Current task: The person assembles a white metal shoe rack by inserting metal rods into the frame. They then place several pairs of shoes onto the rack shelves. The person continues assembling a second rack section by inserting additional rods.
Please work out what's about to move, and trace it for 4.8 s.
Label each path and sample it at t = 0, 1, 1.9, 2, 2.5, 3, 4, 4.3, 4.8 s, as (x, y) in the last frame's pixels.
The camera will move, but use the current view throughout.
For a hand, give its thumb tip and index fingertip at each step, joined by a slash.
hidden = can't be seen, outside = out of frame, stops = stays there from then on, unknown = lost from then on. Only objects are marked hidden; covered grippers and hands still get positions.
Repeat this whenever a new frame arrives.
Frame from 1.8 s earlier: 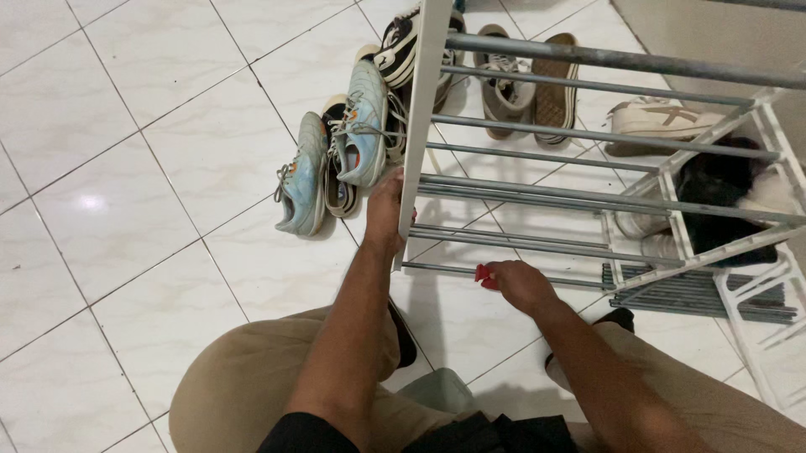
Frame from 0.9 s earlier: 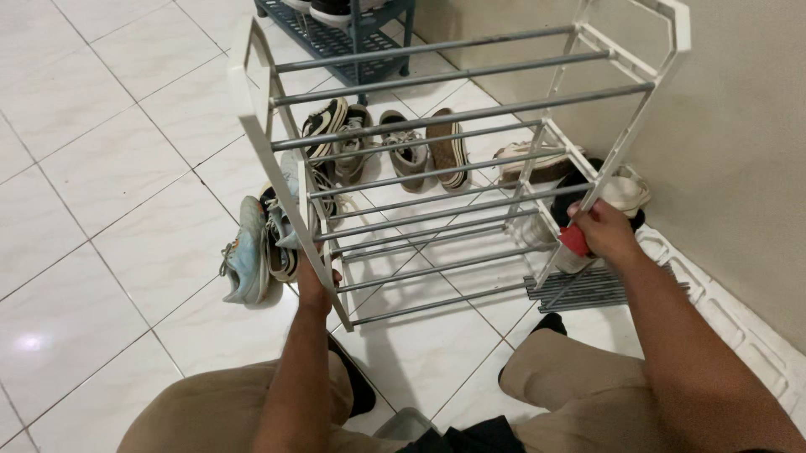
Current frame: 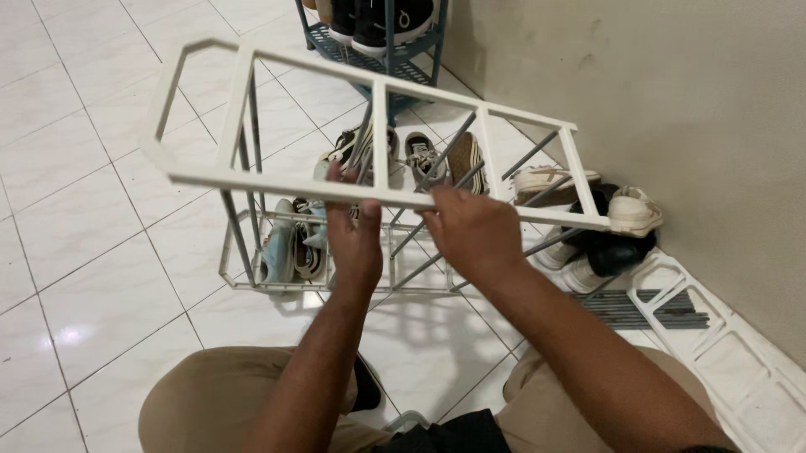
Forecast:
white shoe rack with metal rods: (378, 195) (363, 189) (372, 185) (369, 185) (368, 179) (364, 182) (367, 172) (357, 187) (403, 137)
red cloth: (547, 189) (507, 174) (515, 170) (516, 170) (552, 193) (550, 155) (510, 197) (495, 213) (549, 216)
left hand: (367, 200)/(341, 178) (358, 178)/(360, 181) (360, 184)/(361, 185) (357, 188)/(357, 187) (361, 187)/(360, 187) (362, 197)/(357, 192) (339, 226)/(354, 211) (338, 226)/(349, 240) (388, 161)/(390, 187)
right hand: (418, 216)/(434, 201) (528, 177)/(526, 161) (461, 148)/(479, 171) (516, 121)/(531, 149) (569, 143)/(577, 167) (557, 111)/(570, 134) (545, 74)/(556, 98) (463, 229)/(475, 208) (505, 242)/(523, 231)

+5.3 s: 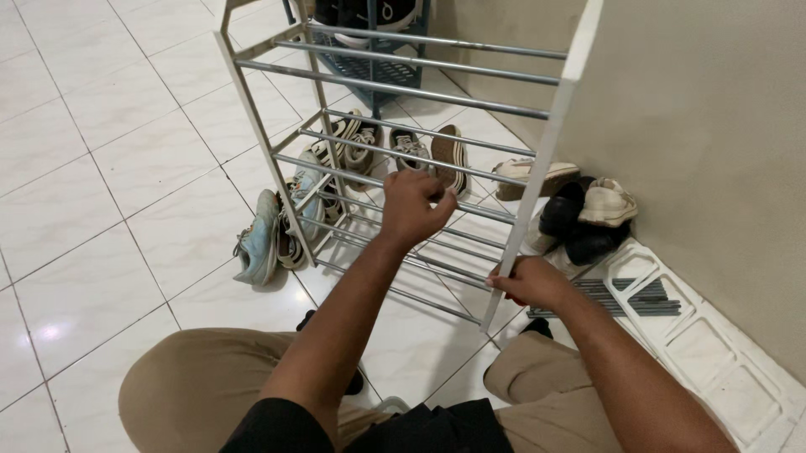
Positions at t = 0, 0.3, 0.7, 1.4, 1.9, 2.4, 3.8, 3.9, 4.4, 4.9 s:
white shoe rack with metal rods: (403, 157) (451, 176) (478, 183) (491, 176) (482, 171) (499, 164) (452, 129) (437, 127) (386, 107) (319, 86)
red cloth: (516, 299) (538, 300) (555, 298) (558, 300) (554, 295) (558, 289) (521, 218) (514, 223) (457, 213) (490, 259)
left hand: (453, 193)/(440, 201) (427, 231)/(408, 204) (326, 199)/(294, 185) (342, 169)/(339, 170) (345, 159)/(341, 154) (359, 176)/(327, 168) (451, 194)/(450, 200) (453, 196)/(461, 202) (431, 214)/(442, 224) (341, 179)/(360, 184)
right hand: (489, 283)/(496, 285) (514, 277)/(522, 285) (534, 274)/(543, 279) (538, 278)/(545, 282) (539, 270)/(546, 276) (542, 260)/(548, 269) (547, 168)/(536, 197) (541, 171)/(531, 202) (471, 160)/(465, 186) (480, 228)/(498, 230)

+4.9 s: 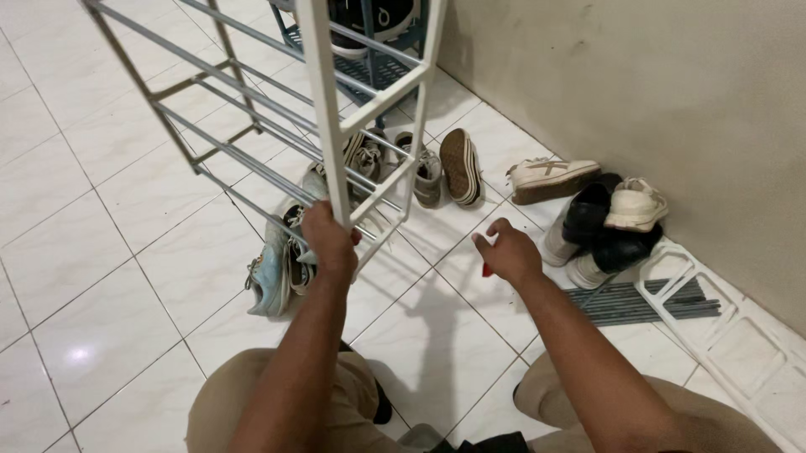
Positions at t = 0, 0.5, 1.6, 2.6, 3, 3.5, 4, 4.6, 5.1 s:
white shoe rack with metal rods: (283, 107) (267, 121) (245, 131) (225, 142) (231, 135) (225, 136) (217, 140) (212, 134) (195, 76)
red cloth: (487, 268) hidden hidden (459, 221) (477, 218) (408, 282) (423, 253) (447, 272) (473, 292)
cream sneaker with tan stripes: (552, 179) (557, 166) (545, 174) (339, 293) stops
black sneaker with cream toe cap: (461, 166) (461, 166) (461, 166) (461, 157) (463, 168) (391, 212) (367, 267) stops
black and gray sneaker: (424, 172) (424, 172) (424, 172) (424, 172) (424, 172) (424, 172) (424, 172) (414, 213) (387, 258)
left hand: (319, 203)/(340, 205) (293, 208)/(305, 214) (272, 207)/(283, 213) (258, 209)/(270, 212) (268, 218)/(279, 221) (268, 213)/(282, 218) (262, 214)/(274, 219) (257, 212)/(271, 216) (273, 198)/(295, 199)
right hand: (473, 236)/(493, 236) (508, 212)/(521, 193) (519, 210)/(527, 195) (459, 200)/(479, 196) (467, 193)/(467, 202) (405, 269)/(413, 266) (413, 235)/(425, 221) (432, 263)/(430, 263) (447, 280)/(439, 249)

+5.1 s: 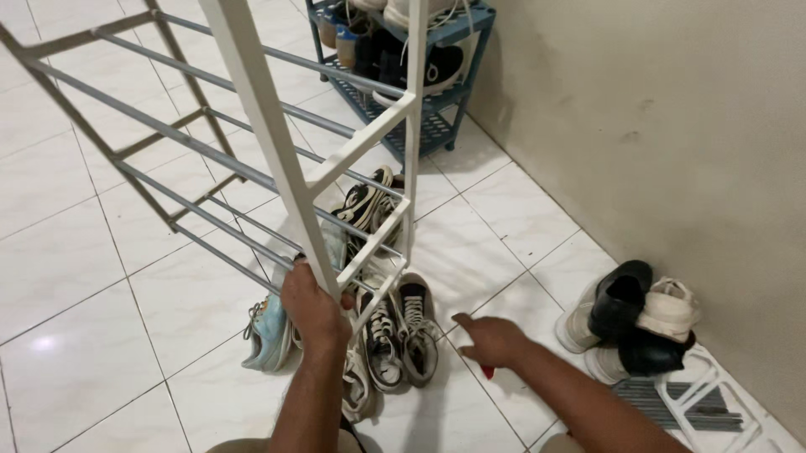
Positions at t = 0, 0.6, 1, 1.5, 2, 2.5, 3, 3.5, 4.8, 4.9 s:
white shoe rack with metal rods: (246, 138) (459, 113) (499, 105) (487, 132) (509, 154) (513, 181) (510, 181) (522, 174) (551, 197) (551, 197)
red cloth: (487, 370) (586, 387) (585, 396) (582, 423) (567, 402) (561, 327) (565, 298) (570, 302) hidden hidden
left hand: (301, 261)/(322, 262) (471, 274)/(490, 283) (509, 260)/(525, 273) (503, 251)/(511, 259) (508, 251)/(515, 257) (524, 268)/(517, 269) (493, 241)/(490, 242) (563, 236)/(513, 218) (316, 321)/(313, 313) (314, 327)/(313, 321)
right hand: (461, 353)/(456, 317) (573, 346)/(580, 313) (568, 356)/(585, 314) (560, 385)/(569, 344) (543, 365)/(554, 335) (551, 295)/(593, 261) (570, 269)/(599, 257) (578, 272)/(586, 269) (434, 351)/(435, 337) (419, 360)/(416, 348)

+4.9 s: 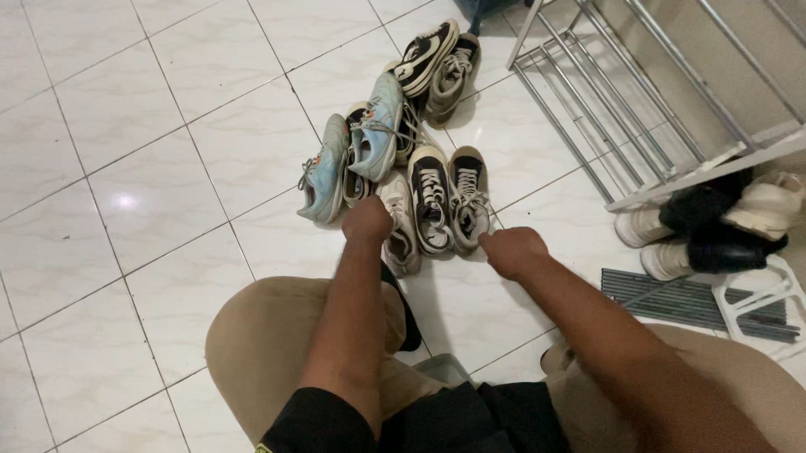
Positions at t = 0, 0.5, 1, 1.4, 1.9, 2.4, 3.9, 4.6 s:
cream sneaker with tan stripes: (399, 226) (400, 222) (403, 226) (400, 230) (403, 217) (433, 218) (437, 242) (437, 242)
black sneaker with cream toe cap: (431, 200) (431, 200) (438, 206) (448, 224) (465, 244) (505, 244) (516, 246) (516, 246)
black and gray sneaker: (469, 199) (469, 199) (469, 199) (482, 203) (514, 195) stops
light blue sneaker: (325, 171) (325, 171) (325, 171) (325, 171) (325, 171) (325, 171) (308, 180) (313, 182)
left hand: (380, 216)/(378, 210) (391, 239)/(389, 235) (401, 255)/(388, 246) (396, 255)/(390, 253) (398, 243)/(396, 244) (420, 239)/(411, 231) (335, 222)/(328, 210) (335, 218)/(331, 213)
right hand: (495, 258)/(491, 246) (464, 255)/(453, 246) (475, 267)/(450, 247) (484, 264)/(482, 265) (506, 288)/(503, 285) (543, 280)/(543, 281) (384, 202)/(383, 197) (379, 192)/(386, 179)

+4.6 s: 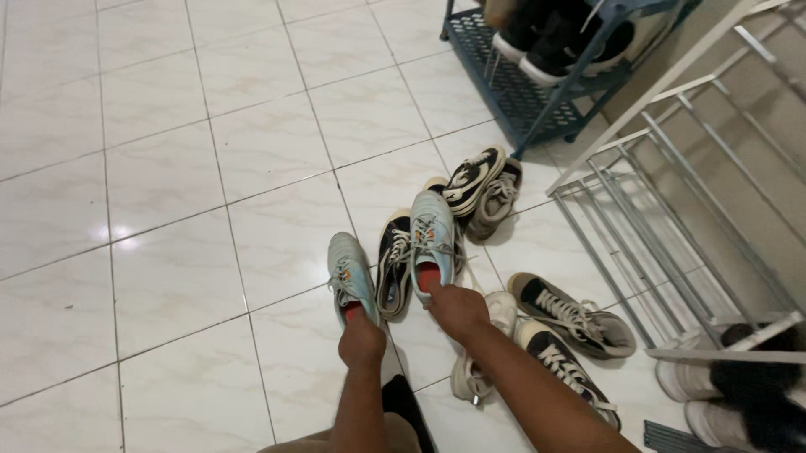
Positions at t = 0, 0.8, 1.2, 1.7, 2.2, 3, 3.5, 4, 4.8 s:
cream sneaker with tan stripes: (485, 352) (485, 352) (485, 352) (485, 352) (485, 352) (485, 352) (485, 352) (485, 352) (489, 330)
light blue sneaker: (353, 282) outside outside outside outside stops
light blue sneaker: (432, 245) outside outside outside outside stops
left hand: (370, 322)/(363, 313) (748, 296)/(762, 269) outside outside outside outside outside (616, 251)/(586, 213) (480, 360)/(457, 346)
right hand: (428, 305)/(436, 292) outside outside outside outside outside outside outside (596, 372)/(593, 355)

